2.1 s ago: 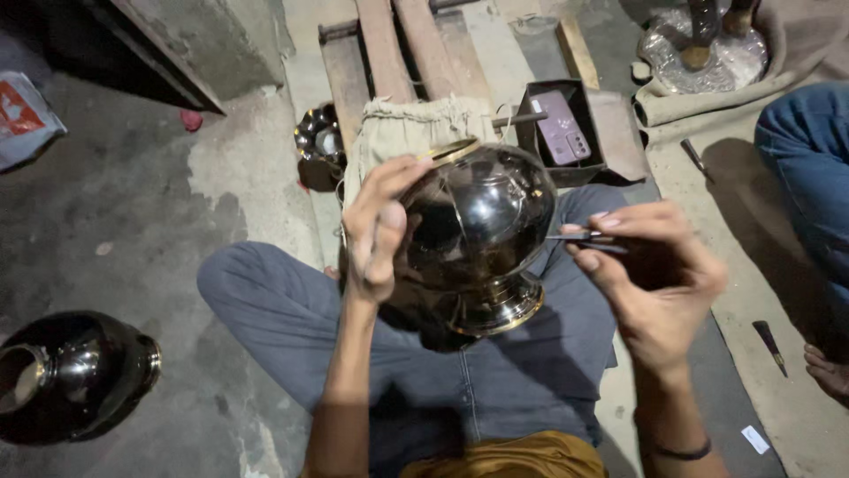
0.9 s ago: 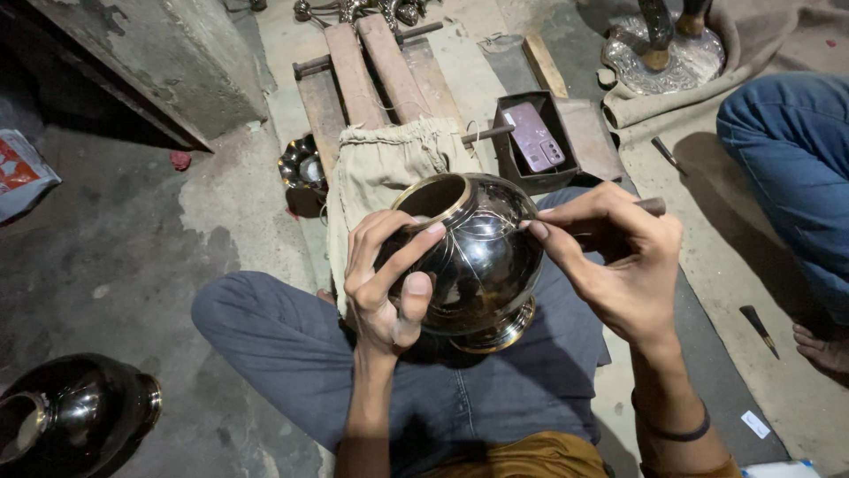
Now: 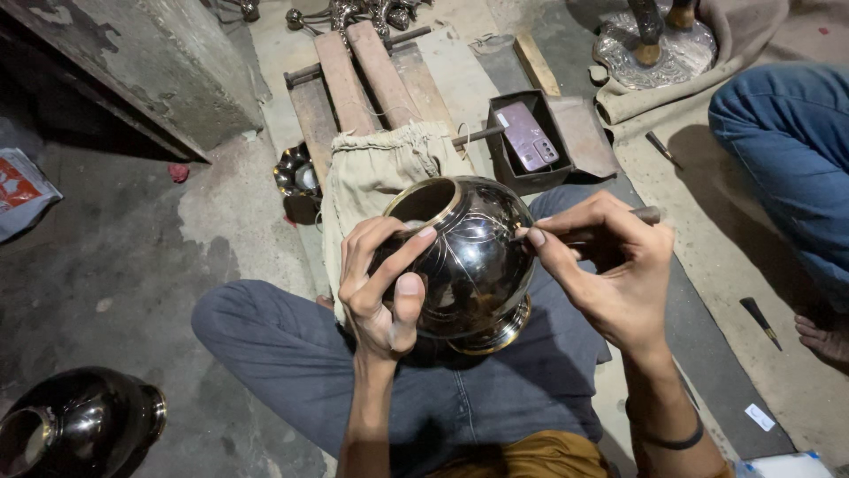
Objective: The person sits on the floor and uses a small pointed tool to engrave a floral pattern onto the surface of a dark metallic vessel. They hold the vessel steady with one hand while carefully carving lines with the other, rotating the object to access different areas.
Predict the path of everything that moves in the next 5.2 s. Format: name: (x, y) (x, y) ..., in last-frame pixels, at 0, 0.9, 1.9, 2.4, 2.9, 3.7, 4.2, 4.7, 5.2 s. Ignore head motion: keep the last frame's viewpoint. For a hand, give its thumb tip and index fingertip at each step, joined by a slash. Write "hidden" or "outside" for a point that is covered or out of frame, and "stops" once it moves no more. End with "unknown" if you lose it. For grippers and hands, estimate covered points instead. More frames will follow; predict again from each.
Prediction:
wooden-handled engraving tool: (589, 226) (583, 248) (587, 269) (590, 277) (590, 290) (588, 298) (588, 284) stops
right hand: (536, 233)/(542, 225) (535, 245)/(541, 238) (542, 254)/(550, 251) (544, 261)/(555, 258) (545, 269)/(556, 269) (543, 278)/(555, 280) (539, 273)/(555, 271) stops

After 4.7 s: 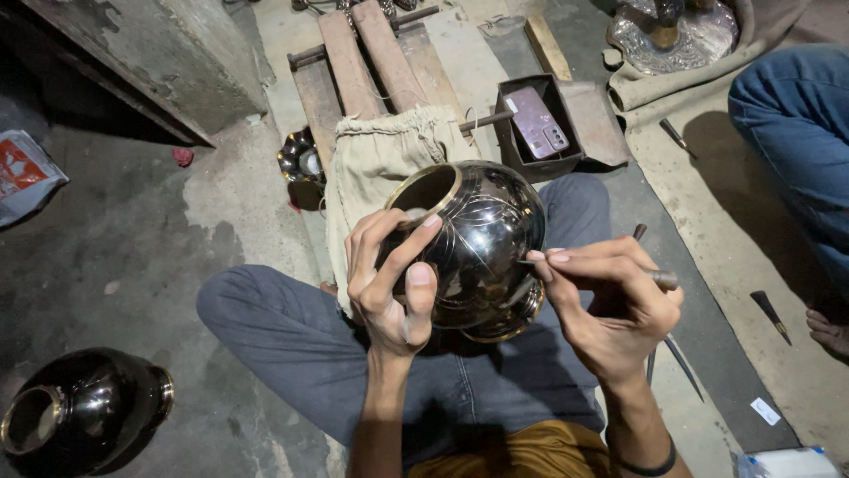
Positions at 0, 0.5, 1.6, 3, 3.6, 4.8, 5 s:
wooden-handled engraving tool: (598, 271) (597, 275) (596, 293) (580, 307) (578, 287) (617, 245) (607, 230)
right hand: (542, 262)/(557, 259) (539, 263)/(559, 262) (548, 277)/(564, 279) (528, 289)/(549, 296) (538, 269)/(551, 264) (570, 239)/(579, 236) (554, 231)/(562, 215)

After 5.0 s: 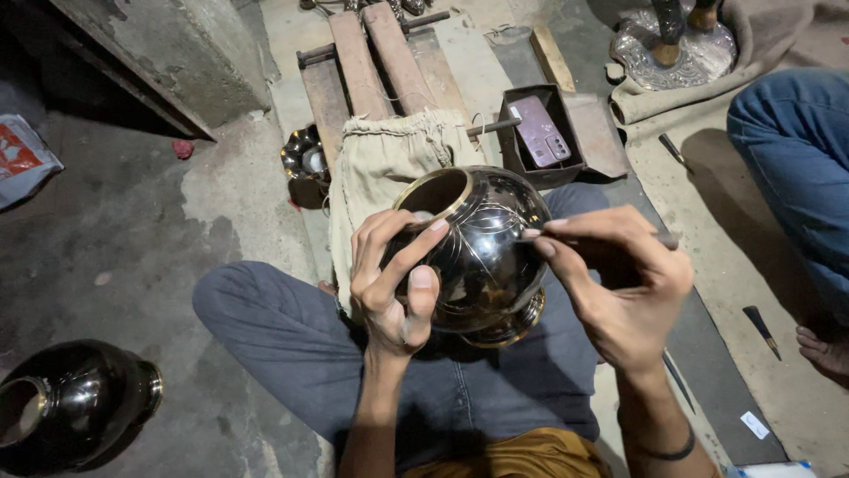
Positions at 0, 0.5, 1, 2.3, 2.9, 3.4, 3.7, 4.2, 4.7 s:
wooden-handled engraving tool: (598, 240) (598, 214) (602, 217) (612, 242) (616, 268) (617, 288) (617, 292) (617, 307) (615, 319)
left hand: (428, 271)/(438, 224) (441, 265)/(451, 220) stops
right hand: (546, 240)/(555, 224) (538, 224)/(542, 206) (543, 226)/(550, 211) (548, 241)/(559, 232) (555, 253)/(570, 255) (554, 272)/(572, 273) (553, 275)/(572, 274) (550, 285)/(572, 290) (551, 294)/(571, 301)

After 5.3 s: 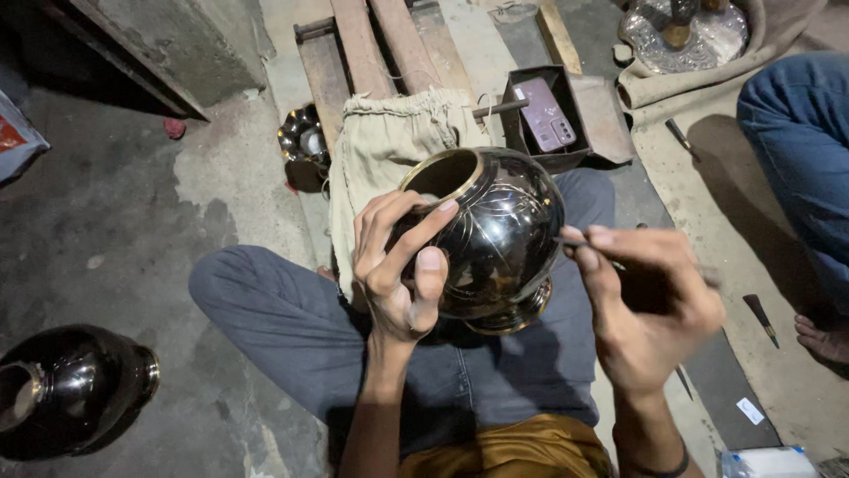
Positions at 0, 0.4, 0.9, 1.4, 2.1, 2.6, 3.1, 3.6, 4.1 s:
wooden-handled engraving tool: (631, 258) (604, 215) (599, 210) (610, 229) (604, 265) (606, 283) (600, 301) (599, 303) (590, 318)
right hand: (588, 248)/(599, 246) (556, 212)/(564, 197) (543, 214)/(548, 201) (553, 226)/(562, 218) (551, 249)/(564, 249) (551, 264)/(565, 263) (546, 282)/(561, 284) (546, 278)/(563, 282) (538, 291)/(556, 298)

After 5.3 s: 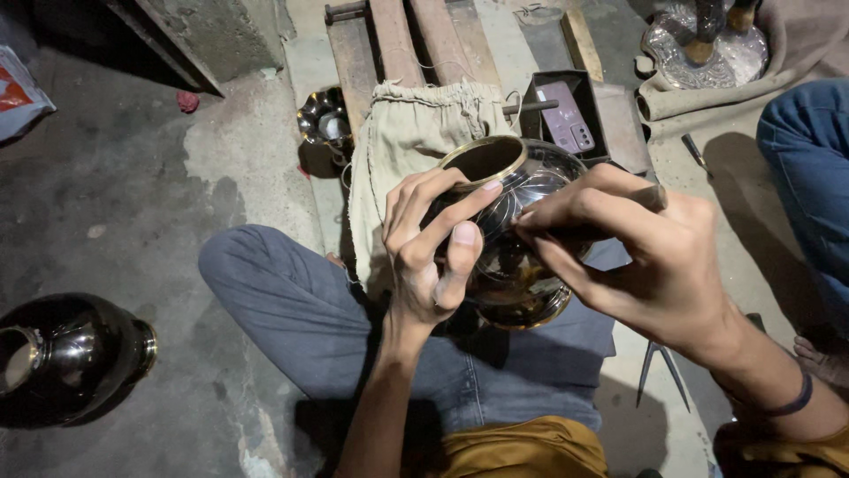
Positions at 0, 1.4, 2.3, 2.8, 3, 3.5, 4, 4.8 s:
dark metallic vase with brass rim: (509, 226) (500, 229) (486, 229) (500, 226) (501, 226) (503, 226) (498, 229) (491, 231)
wooden-handled engraving tool: (592, 215) (588, 225) (608, 199) (578, 201) (578, 205) (579, 205) (580, 214) (587, 230)
left hand: (471, 228)/(489, 183) (460, 231)/(479, 186) (439, 228)/(460, 185) (457, 228)/(478, 184) (460, 227)/(481, 183) (460, 227)/(481, 182) (454, 232)/(476, 185) (443, 235)/(464, 187)
right hand: (538, 245)/(534, 220) (556, 272)/(555, 246) (554, 225)/(554, 201) (525, 233)/(523, 208) (529, 233)/(526, 212) (535, 238)/(527, 212) (534, 261)/(528, 232) (553, 284)/(551, 245)

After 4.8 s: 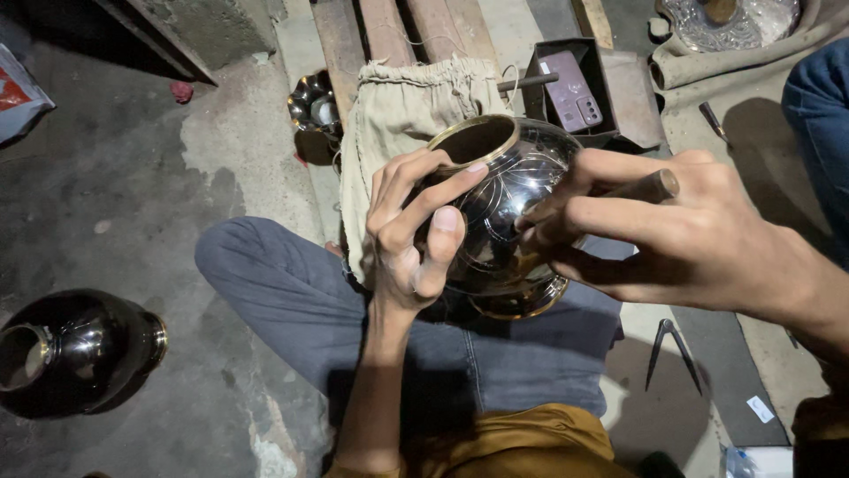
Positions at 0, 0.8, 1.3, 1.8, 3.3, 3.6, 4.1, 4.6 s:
wooden-handled engraving tool: (602, 206) (686, 120) (699, 129) (611, 185) (605, 191) (609, 200) (616, 217) (616, 236)
left hand: (454, 215)/(474, 166) (464, 212)/(485, 166) (458, 213)/(476, 168) (449, 214)/(470, 168) (465, 212)/(487, 163) (459, 215)/(481, 166) (445, 217)/(466, 168) (427, 221)/(448, 171)
right hand: (567, 261)/(564, 223) (614, 138)/(629, 98) (627, 167)/(652, 126) (551, 218)/(551, 193) (570, 252)/(565, 209) (569, 261)/(569, 204) (569, 272)/(578, 240) (571, 283)/(578, 259)

